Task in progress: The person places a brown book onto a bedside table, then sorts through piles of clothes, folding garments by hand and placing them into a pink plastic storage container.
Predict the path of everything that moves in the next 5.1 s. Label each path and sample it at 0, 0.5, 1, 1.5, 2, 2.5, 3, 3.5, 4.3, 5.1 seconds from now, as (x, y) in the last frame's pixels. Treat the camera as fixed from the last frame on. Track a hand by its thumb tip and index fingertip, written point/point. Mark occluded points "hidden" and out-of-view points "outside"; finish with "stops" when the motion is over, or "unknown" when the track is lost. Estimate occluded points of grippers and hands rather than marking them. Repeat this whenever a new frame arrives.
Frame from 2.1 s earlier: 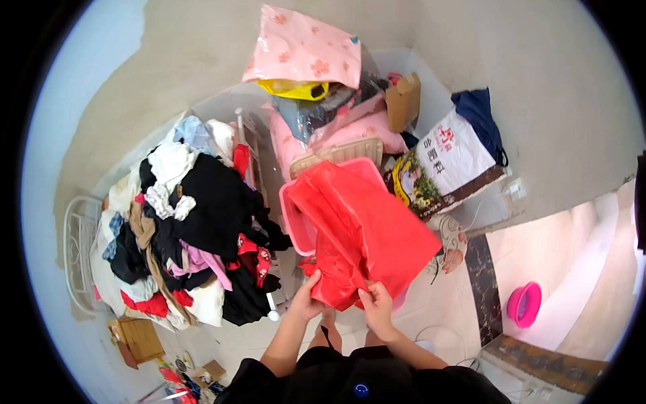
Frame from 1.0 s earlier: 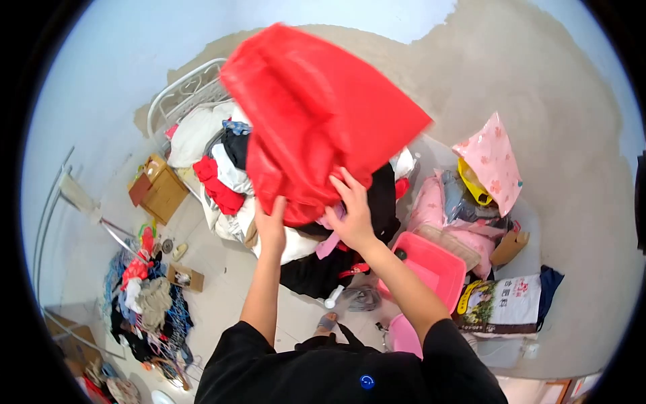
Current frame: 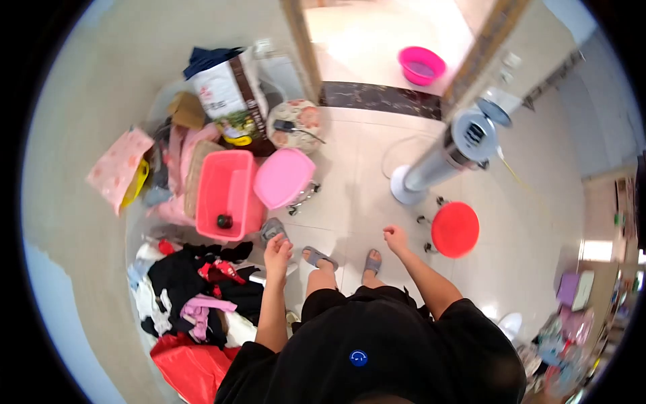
red round rolling stool: (455, 229) (455, 229) (457, 226) (435, 238) (384, 252) (363, 246) stops
left hand: (287, 242)/(282, 234) (354, 261)/(352, 254) (398, 274)/(397, 271) (392, 278)/(391, 277) (377, 278)/(376, 277) (385, 238)/(384, 234) (461, 177)/(457, 172) (459, 181)/(454, 177) (452, 156)/(437, 147) (285, 259)/(283, 258)
right hand: (386, 232)/(384, 230) (437, 283)/(438, 281) (438, 243)/(448, 232) (411, 261)/(422, 245) (390, 258)/(390, 253) (473, 196)/(476, 186) (487, 162)/(489, 143) (493, 153)/(497, 139) (496, 155)/(494, 150) (314, 193)/(319, 196)

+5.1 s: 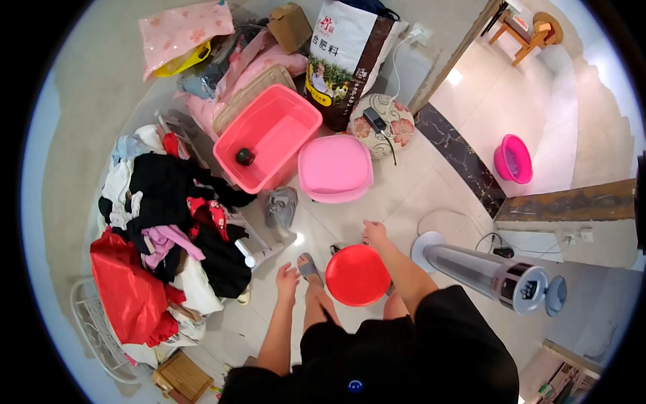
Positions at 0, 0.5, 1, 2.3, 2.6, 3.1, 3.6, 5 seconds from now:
pink swivel chair: (335, 168) (346, 179) (416, 195) (400, 182) stops
gray garment: (282, 207) (282, 207) (282, 207) (282, 207) (282, 207) (282, 207) (278, 204) (239, 189)
left hand: (294, 270)/(290, 264) (332, 250)/(329, 247) (371, 254)/(370, 251) (247, 256)/(238, 255) (251, 252)/(248, 255) (246, 249)/(237, 249) (245, 252)/(238, 252) (250, 221)/(236, 218)
right hand: (363, 220)/(365, 224) (368, 198)/(368, 200) (444, 216)/(452, 213) (249, 253)/(249, 251) (262, 246)/(262, 243) (286, 225)/(279, 218) (283, 224)/(281, 217) (240, 184)/(233, 175)

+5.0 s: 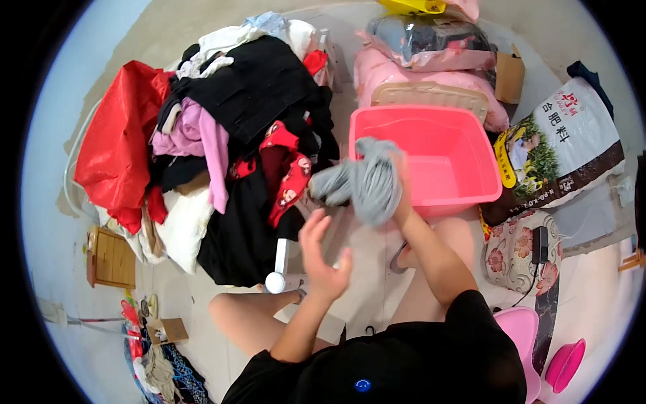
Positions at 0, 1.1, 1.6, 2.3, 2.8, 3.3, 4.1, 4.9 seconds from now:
gray garment: (367, 180) hidden hidden hidden (398, 203) (398, 203) hidden hidden
black jeans: (257, 89) (257, 89) (250, 77) (238, 76) (296, 214) (317, 216) (373, 145) (407, 171)
left hand: (343, 247)/(327, 220) (289, 263)/(274, 260) (289, 265)/(273, 259) (284, 263)/(269, 252) (204, 263)/(222, 257) (297, 286)/(257, 235) (353, 2)/outside (320, 229)/(314, 205)
right hand: (373, 175)/(379, 153) (256, 131)/(258, 117) (217, 136)/(212, 110) (184, 132)/(175, 120) (240, 280)/(229, 279) (319, 190)/(305, 178) (552, 227)/(485, 172) (363, 205)/(364, 195)

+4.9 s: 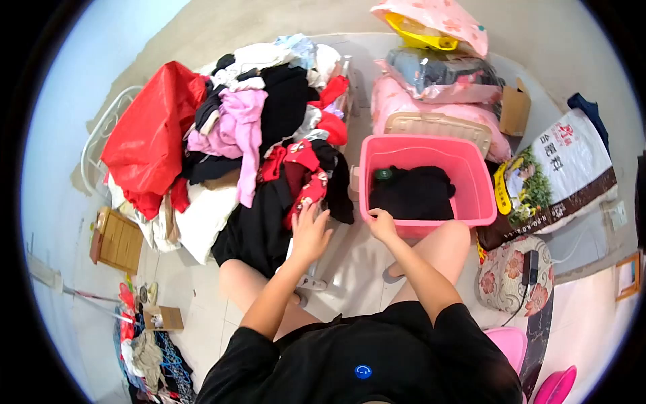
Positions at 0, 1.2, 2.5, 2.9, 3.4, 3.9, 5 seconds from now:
loose black garment: (255, 230) (251, 222) (410, 187) (410, 187) (410, 187) hidden hidden
small black garment: (336, 182) (336, 182) (336, 182) (336, 182) (338, 183) (437, 169) (404, 205)
pink plastic storage bin: (427, 184) (350, 204) (415, 179) (408, 179) (408, 179) (408, 179) (405, 194)
left hand: (329, 231)/(326, 210) (245, 219)/(243, 219) (308, 248)/(294, 223) (305, 245)/(291, 225) (305, 242)/(289, 222) (372, 201)/(370, 189) (302, 243)/(295, 218)
right hand: (367, 217)/(370, 209) (274, 254)/(282, 211) (357, 212)/(366, 209) (331, 161)/(332, 152) (354, 164)/(346, 161) (492, 150)/(463, 134) (352, 232)/(354, 230)

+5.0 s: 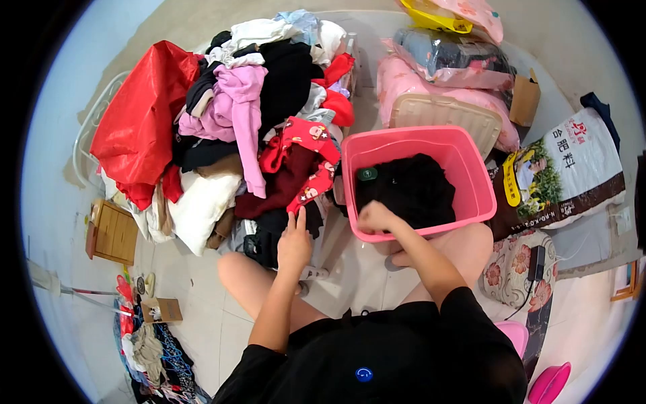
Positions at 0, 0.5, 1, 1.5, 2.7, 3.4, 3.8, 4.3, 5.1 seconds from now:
black leggings: (339, 190) (340, 186) (340, 182) (367, 216) (509, 146) (477, 175) (439, 187) (475, 219) (528, 345)
left hand: (308, 235)/(300, 209) (307, 234)/(299, 208) (307, 235)/(299, 209) (307, 234)/(299, 210) (495, 180)/(498, 154) (397, 218)/(386, 186) (396, 176)/(409, 166) (461, 201)/(466, 199) (518, 299)/(522, 289)
right hand: (360, 222)/(362, 219) (333, 168)/(331, 166) (343, 179)/(343, 178) (387, 231)/(381, 220) (494, 172)/(517, 149) (484, 182)/(485, 162) (490, 169)/(476, 150) (472, 231)/(493, 206) (516, 343)/(530, 346)

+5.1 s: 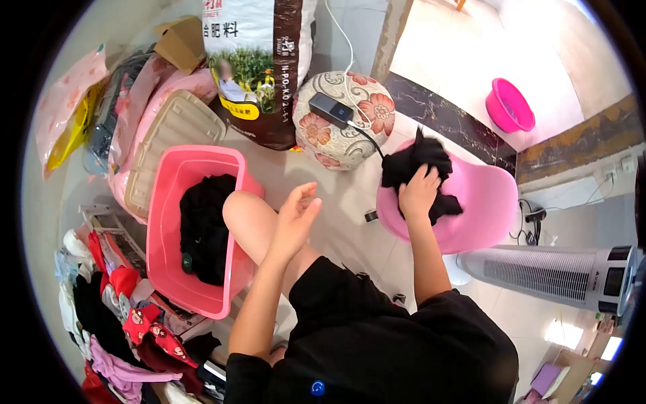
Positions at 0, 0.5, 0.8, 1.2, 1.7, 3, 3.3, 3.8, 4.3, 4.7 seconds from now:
black leggings: (419, 174) (391, 195) stops
red cartoon-print garment: (151, 328) (151, 328) (151, 328) (150, 337) (165, 362) (150, 301) (120, 269) (177, 246) (140, 370) (140, 370)
maroon garment: (167, 361) (167, 361) (167, 361) (167, 361) (167, 361) (167, 361) (167, 361) (167, 361) (167, 361) (186, 356)
left hand: (319, 202)/(315, 184) (221, 275)/(210, 261) (207, 383)/(197, 381) (214, 400)/(206, 401) (184, 373)/(171, 382) (141, 305)/(134, 296) (112, 280)/(101, 268) (180, 335)/(159, 334) (198, 397)/(203, 400) (189, 373)/(152, 390)
right hand: (407, 186)/(424, 168) (230, 272)/(219, 263) (200, 355)/(190, 353) (148, 344)/(133, 328) (161, 349)/(159, 345) (186, 265)/(168, 229) (140, 242)/(123, 216) (189, 235)/(187, 220) (205, 368)/(187, 359) (163, 358)/(144, 354)

